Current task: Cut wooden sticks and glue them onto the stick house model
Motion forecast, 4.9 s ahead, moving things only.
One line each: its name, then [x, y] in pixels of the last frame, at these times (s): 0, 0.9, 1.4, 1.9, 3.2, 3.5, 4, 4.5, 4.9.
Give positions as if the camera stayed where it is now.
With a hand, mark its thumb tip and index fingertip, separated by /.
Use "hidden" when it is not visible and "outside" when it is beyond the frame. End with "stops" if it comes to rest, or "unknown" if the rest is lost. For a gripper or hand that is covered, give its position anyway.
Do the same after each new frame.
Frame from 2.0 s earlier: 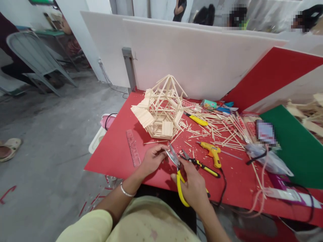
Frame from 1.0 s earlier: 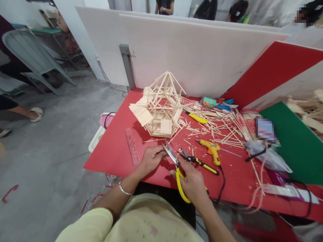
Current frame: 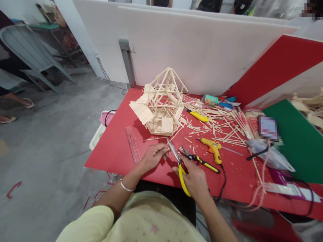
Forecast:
scissors with yellow and red handles: [180, 163] [177, 165] [178, 166] [179, 166] [179, 167] [171, 161] [169, 158] stops
yellow hot glue gun: [212, 147] [212, 147] [212, 147] [212, 147] [212, 147] [212, 147] [212, 147] [218, 144] [222, 144]
short wooden stick: [166, 149] [168, 148] [166, 149] [166, 150] [162, 152] [153, 144] [157, 134] [154, 130] [158, 129]
left hand: [168, 149]/[169, 153] [168, 151]/[167, 149] [167, 152]/[168, 152] [167, 152]/[169, 154] [161, 151]/[163, 153] [154, 144]/[155, 148] [158, 138]/[157, 139] [157, 129]/[156, 133] [160, 126]/[160, 129]
right hand: [178, 166]/[180, 156] [173, 169]/[177, 156] [174, 169]/[177, 158] [175, 170]/[178, 158] [175, 169]/[178, 159] [173, 166]/[175, 156] [210, 161]/[215, 155] [216, 153]/[217, 153] [219, 155]/[222, 154]

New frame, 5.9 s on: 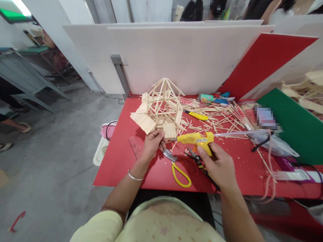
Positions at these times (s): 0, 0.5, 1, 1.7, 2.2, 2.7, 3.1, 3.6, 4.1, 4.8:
yellow hot glue gun: [198, 140] [197, 140] [197, 140] [186, 120] [182, 120] [182, 120] [183, 122] stops
short wooden stick: [168, 139] [168, 139] [168, 139] [158, 132] [157, 133] [158, 132] stops
right hand: [199, 149]/[203, 153] [197, 149]/[203, 155] [197, 148]/[203, 154] [185, 128]/[192, 119] [183, 128]/[185, 118] [183, 127]/[184, 119] [183, 130]/[184, 122] [184, 131]/[188, 123] [182, 129]/[186, 121] [182, 129]/[188, 121]

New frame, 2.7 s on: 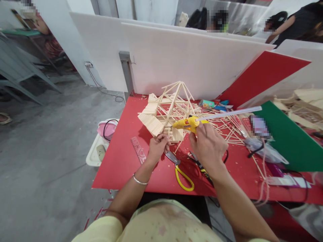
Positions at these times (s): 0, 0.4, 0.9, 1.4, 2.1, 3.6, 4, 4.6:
yellow hot glue gun: [188, 124] [189, 126] [191, 126] [190, 125] [190, 126] hidden [219, 152] [219, 152]
left hand: [170, 136]/[170, 139] [170, 136]/[170, 139] [172, 135]/[171, 139] [172, 134]/[171, 139] [171, 134]/[171, 141] [174, 146]/[176, 150] [180, 148]/[180, 152] [183, 153]/[184, 156]

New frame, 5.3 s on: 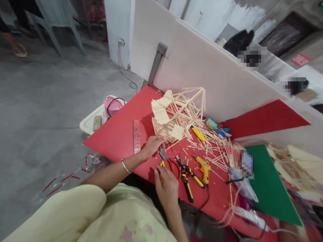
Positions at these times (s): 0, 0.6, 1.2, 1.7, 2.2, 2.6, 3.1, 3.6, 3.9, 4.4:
left hand: [166, 137]/[167, 143] [166, 133]/[167, 140] [168, 135]/[168, 140] [175, 133]/[174, 139] [172, 138]/[171, 142] [173, 141]/[171, 143] [170, 141]/[168, 143] [170, 142]/[168, 144] [170, 142]/[168, 145] [172, 146]/[170, 149]
right hand: [158, 173]/[156, 166] [174, 159]/[173, 156] [174, 165]/[172, 161] [172, 165]/[170, 161] [172, 166]/[170, 161] [173, 166]/[170, 162] [173, 151]/[172, 149] [176, 148]/[176, 148] [175, 148]/[174, 149] [190, 135]/[191, 134]

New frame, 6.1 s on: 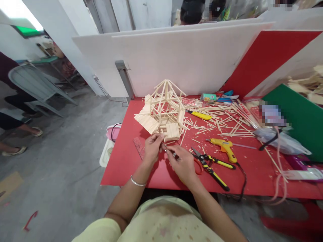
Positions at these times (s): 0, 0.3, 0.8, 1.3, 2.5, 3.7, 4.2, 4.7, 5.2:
scissors with yellow and red handles: [171, 153] [171, 153] [171, 153] [171, 153] [171, 153] [171, 153] [185, 162] [188, 166] [184, 166]
short wooden stick: [165, 146] [162, 133] [162, 131] [162, 130] [163, 129] [177, 153] [176, 153] [168, 151] [160, 149]
left hand: [164, 134]/[164, 138] [165, 131]/[166, 138] [165, 130]/[166, 134] [166, 130]/[165, 133] [167, 129]/[166, 133] [178, 153]/[177, 151] [177, 154]/[177, 153] unknown
right hand: [170, 151]/[165, 149] [173, 157]/[169, 156] [172, 159]/[168, 158] [171, 162]/[167, 160] [171, 162]/[167, 162] [208, 160]/[207, 157] [189, 169]/[185, 158] [185, 172]/[188, 159] [183, 169]/[186, 159]

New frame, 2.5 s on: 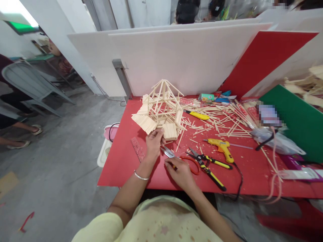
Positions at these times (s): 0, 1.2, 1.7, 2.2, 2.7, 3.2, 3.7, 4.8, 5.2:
scissors with yellow and red handles: [175, 158] [175, 158] [178, 163] [185, 168] [181, 166] [178, 163] stops
yellow hot glue gun: [222, 146] [222, 146] [222, 146] [222, 146] [222, 146] [221, 145] [226, 147] [179, 123] [174, 123]
short wooden stick: [160, 130] [174, 154] [173, 153] [165, 152] [158, 150] [167, 150] [162, 144] [158, 134] [158, 133]
left hand: [164, 129]/[163, 134] [175, 153]/[174, 151] [174, 155]/[174, 153] unknown
right hand: [168, 163]/[164, 163] [205, 160]/[204, 157] [187, 170]/[182, 158] [182, 172]/[186, 160] [180, 170]/[184, 159] [223, 155]/[230, 149] [222, 157]/[227, 159] [179, 132]/[191, 128] [179, 130]/[185, 124]

